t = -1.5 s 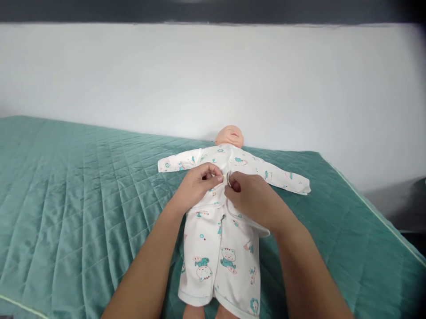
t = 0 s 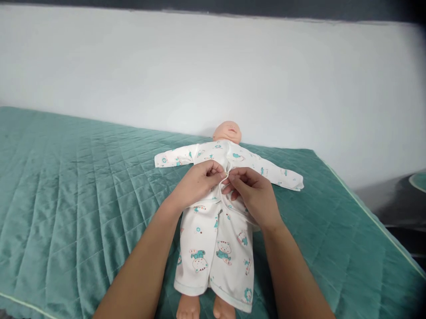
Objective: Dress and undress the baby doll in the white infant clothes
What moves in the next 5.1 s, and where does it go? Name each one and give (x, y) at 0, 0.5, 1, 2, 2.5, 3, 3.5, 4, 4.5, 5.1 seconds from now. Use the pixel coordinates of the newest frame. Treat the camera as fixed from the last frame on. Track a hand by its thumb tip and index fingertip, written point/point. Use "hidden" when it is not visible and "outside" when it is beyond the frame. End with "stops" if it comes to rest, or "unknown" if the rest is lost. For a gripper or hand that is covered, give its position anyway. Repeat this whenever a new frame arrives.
left hand: (226, 174)/(223, 179) (229, 174)/(228, 176) (224, 174)/(228, 172) (222, 178)/(226, 169) (222, 174)/(223, 175) (215, 208)/(213, 200) (215, 202)/(209, 205) (222, 186)/(213, 194) (183, 165)/(185, 161) (162, 165)/(160, 150)
right hand: (229, 174)/(229, 177) (231, 174)/(231, 174) (231, 173)/(231, 172) (229, 175)/(231, 172) (232, 172)/(232, 172) (240, 172)/(238, 185) (237, 170)/(236, 184) (254, 170)/(246, 177) (225, 184)/(237, 156) (282, 193)/(302, 181)

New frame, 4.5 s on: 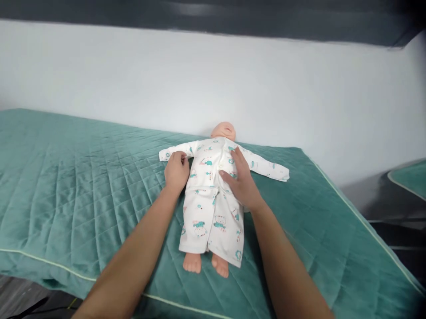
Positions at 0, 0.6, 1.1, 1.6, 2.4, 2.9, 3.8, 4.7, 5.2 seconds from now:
left hand: (185, 158)/(187, 154) (166, 158)/(164, 146) (157, 158)/(160, 146) (156, 159)/(157, 146) (160, 159)/(161, 149) (160, 159)/(164, 148) (182, 247)/(184, 247) (207, 255)/(217, 247) (209, 264)/(213, 268)
right hand: (221, 171)/(231, 148) (271, 181)/(288, 171) (271, 176)/(283, 173) (278, 180)/(284, 177) (278, 179)/(281, 173) (276, 183)/(283, 173) (205, 250)/(202, 246) (235, 266)/(234, 255) (244, 284)/(242, 287)

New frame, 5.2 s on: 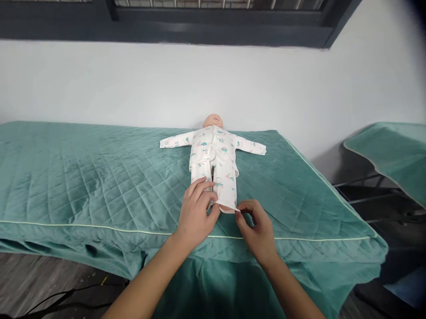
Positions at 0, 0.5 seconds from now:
left hand: (215, 201)/(217, 202) (185, 236)/(191, 228)
right hand: (238, 210)/(237, 211) (242, 226)/(238, 220)

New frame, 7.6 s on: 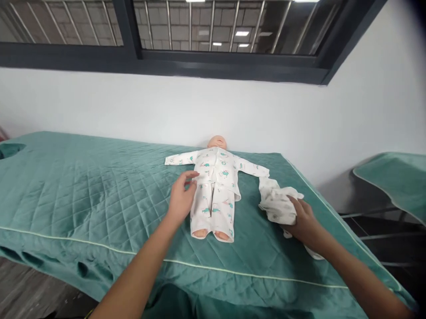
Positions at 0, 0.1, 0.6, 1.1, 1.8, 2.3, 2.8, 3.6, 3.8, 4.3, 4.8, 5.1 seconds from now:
left hand: (195, 182)/(199, 175) (196, 171)/(200, 166) (217, 151)/(220, 149) (217, 151)/(220, 149) (216, 152)/(220, 148) (216, 152)/(222, 149) (219, 153)/(221, 155) (221, 156)/(222, 156) (220, 160)/(223, 160) (216, 165)/(218, 167) stops
right hand: (278, 219)/(287, 198) (276, 218)/(287, 193) (224, 153)/(225, 147) (221, 154)/(220, 150) (220, 154)/(219, 150) (221, 154)/(220, 151) (225, 159)/(223, 156) (225, 160)/(226, 158) (226, 162)/(226, 159) (222, 167)/(221, 166) stops

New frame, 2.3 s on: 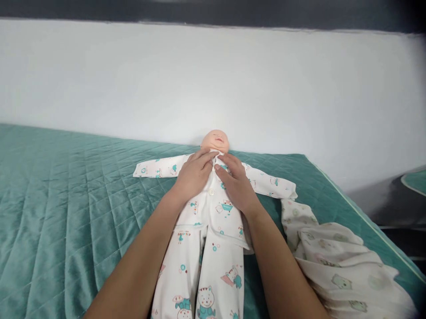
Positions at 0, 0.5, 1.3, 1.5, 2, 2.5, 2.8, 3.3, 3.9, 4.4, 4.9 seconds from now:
left hand: (210, 160)/(220, 154) (214, 164)/(218, 167) (217, 169)/(220, 170) (216, 177)/(221, 177) (207, 189)/(211, 193) (208, 194)/(209, 195) (208, 192)/(208, 193) (207, 192)/(208, 193) (206, 191)/(210, 194) (206, 191)/(209, 194) (206, 192)/(216, 196)
right hand: (217, 165)/(217, 157) (224, 176)/(221, 170) (225, 177)/(226, 173) (226, 182)/(226, 175) (219, 192)/(216, 190) (217, 193)/(215, 192) (217, 193)/(215, 193) (216, 194)/(213, 193) (215, 195)/(213, 194) (213, 195)/(213, 195) (211, 194)/(216, 195)

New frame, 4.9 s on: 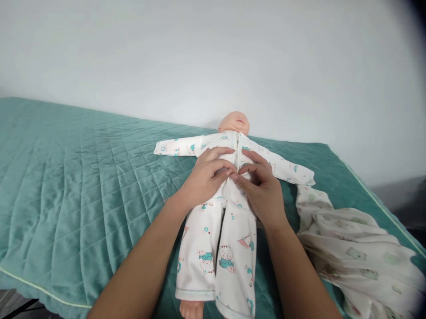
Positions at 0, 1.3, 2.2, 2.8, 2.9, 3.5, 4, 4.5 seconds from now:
left hand: (229, 170)/(238, 174) (196, 151)/(195, 153) (200, 146)/(205, 136) (194, 141)/(202, 135) (202, 143)/(209, 137) (197, 143)/(204, 137) (192, 142)/(199, 137) (192, 141)/(196, 134)
right hand: (234, 172)/(238, 174) (257, 165)/(261, 162) (259, 175)/(258, 155) (262, 173)/(267, 154) (262, 174)/(263, 154) (260, 168)/(270, 155) (268, 161)/(268, 153) (197, 142)/(197, 140)

